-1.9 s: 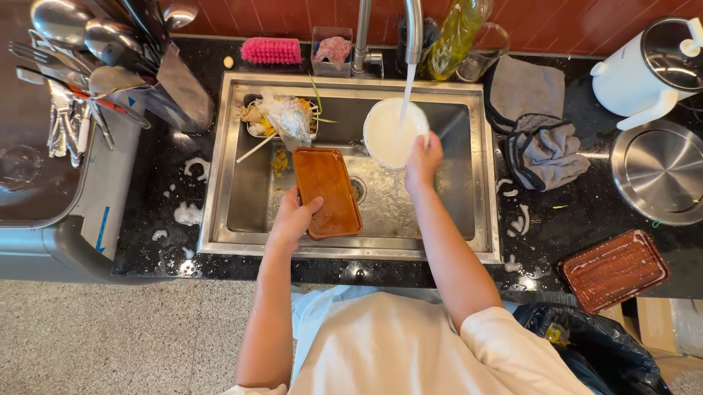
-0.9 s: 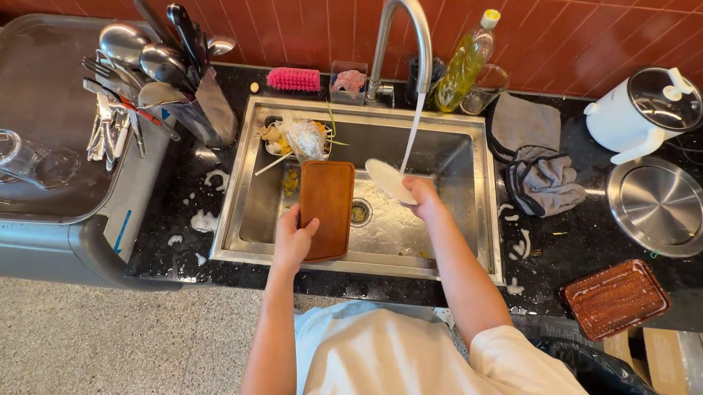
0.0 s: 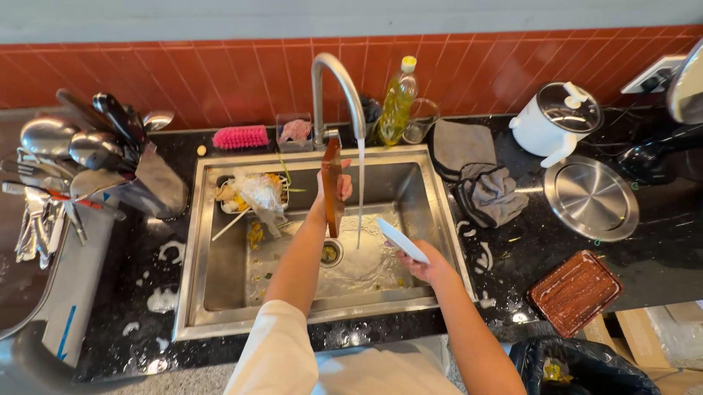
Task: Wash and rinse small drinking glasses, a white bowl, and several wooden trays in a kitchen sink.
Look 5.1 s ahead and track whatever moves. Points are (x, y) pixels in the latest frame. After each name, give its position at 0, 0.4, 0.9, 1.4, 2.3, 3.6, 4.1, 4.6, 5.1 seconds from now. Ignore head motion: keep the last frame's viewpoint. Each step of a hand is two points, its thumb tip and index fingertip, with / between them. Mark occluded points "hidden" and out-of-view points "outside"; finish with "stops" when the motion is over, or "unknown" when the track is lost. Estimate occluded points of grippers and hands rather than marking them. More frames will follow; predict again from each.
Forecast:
light brown wooden tray: (332, 187) (328, 161) (324, 153) (328, 201) (36, 379) outside outside outside outside
small white dish: (402, 240) (412, 239) (399, 231) (400, 230) (169, 291) (3, 159) outside stops
left hand: (326, 155)/(352, 162) (325, 129)/(353, 145) (313, 124)/(347, 127) (299, 176)/(337, 189) outside outside outside outside outside
right hand: (405, 248)/(392, 244) (413, 247)/(398, 243) (400, 236)/(390, 235) (407, 223)/(400, 223) (204, 281)/(214, 263) (29, 164)/(56, 153) (16, 184)/(49, 154) (145, 303)/(146, 297) (409, 383)/(403, 373)

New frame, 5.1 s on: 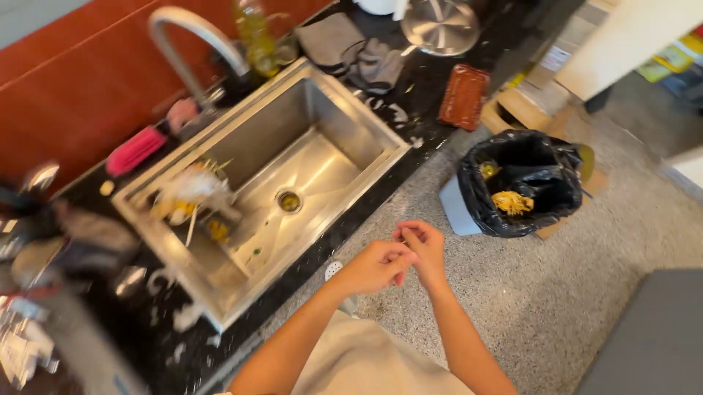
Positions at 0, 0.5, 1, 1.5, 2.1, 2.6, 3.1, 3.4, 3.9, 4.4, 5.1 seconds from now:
dark reddish wooden tray: (464, 97) (464, 97) (462, 99) (353, 118) (300, 121) (301, 139) (290, 144) (285, 128) (280, 138) (285, 136) (292, 119)
left hand: (415, 261)/(418, 268) (451, 156)/(440, 147) (436, 140)/(431, 141) (288, 138)/(285, 139) (237, 94)/(239, 95) (283, 140)/(286, 141) (284, 120)/(273, 130) (275, 130)/(270, 144) (283, 131)/(276, 136) (276, 134)/(269, 138) (302, 140)/(286, 127)
right hand: (405, 228)/(398, 226) (478, 135)/(478, 135) (470, 130)/(465, 135) (381, 144)/(374, 145) (336, 131)/(327, 135) (333, 138)/(327, 143) (297, 157)/(292, 154) (301, 141)/(285, 136) (286, 125)/(281, 141) (297, 113)/(281, 125) (291, 117)/(286, 120)

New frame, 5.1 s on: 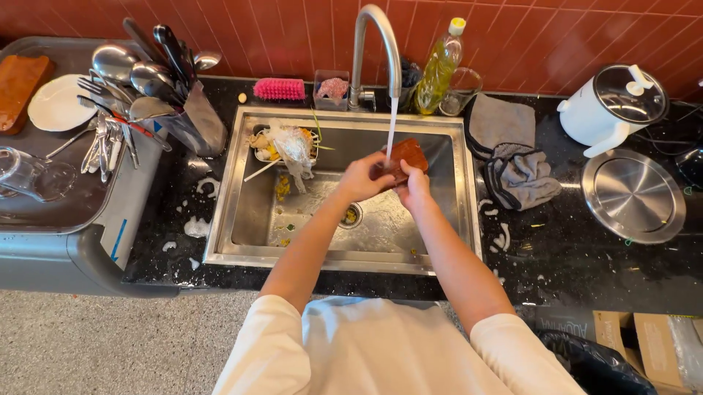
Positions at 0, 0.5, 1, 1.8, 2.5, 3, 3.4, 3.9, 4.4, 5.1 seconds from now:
dark reddish wooden tray: (403, 161) (398, 153) (395, 171) (410, 210) (371, 199) (324, 214) (281, 266) outside outside (24, 87)
left hand: (392, 185)/(391, 163) (379, 181)/(377, 161) (371, 167)/(355, 145) (380, 92)/(390, 91) (334, 221)/(349, 208) (296, 272)/(287, 242) (241, 375)/(210, 334) outside outside (19, 101)/(9, 93)
right hand: (405, 159)/(401, 157) (414, 150)/(393, 159) (405, 159)/(406, 159) (416, 207)/(401, 211) (394, 191)/(400, 175) (340, 211)/(317, 202) (268, 276)/(271, 255) (1, 363)/(27, 347) outside (20, 105)/(48, 100)

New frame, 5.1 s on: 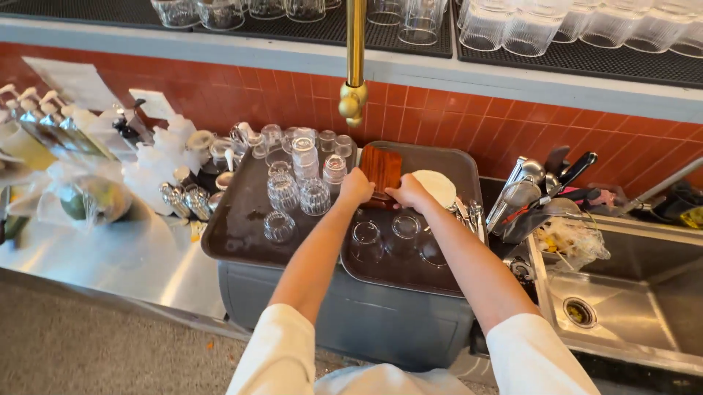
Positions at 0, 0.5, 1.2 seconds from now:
dark reddish wooden tray: (380, 176) (368, 170) (430, 193)
left hand: (374, 185)/(360, 178) (366, 187)/(360, 182) outside/(545, 392)
right hand: (386, 188)/(396, 186) (385, 185)/(389, 178) outside

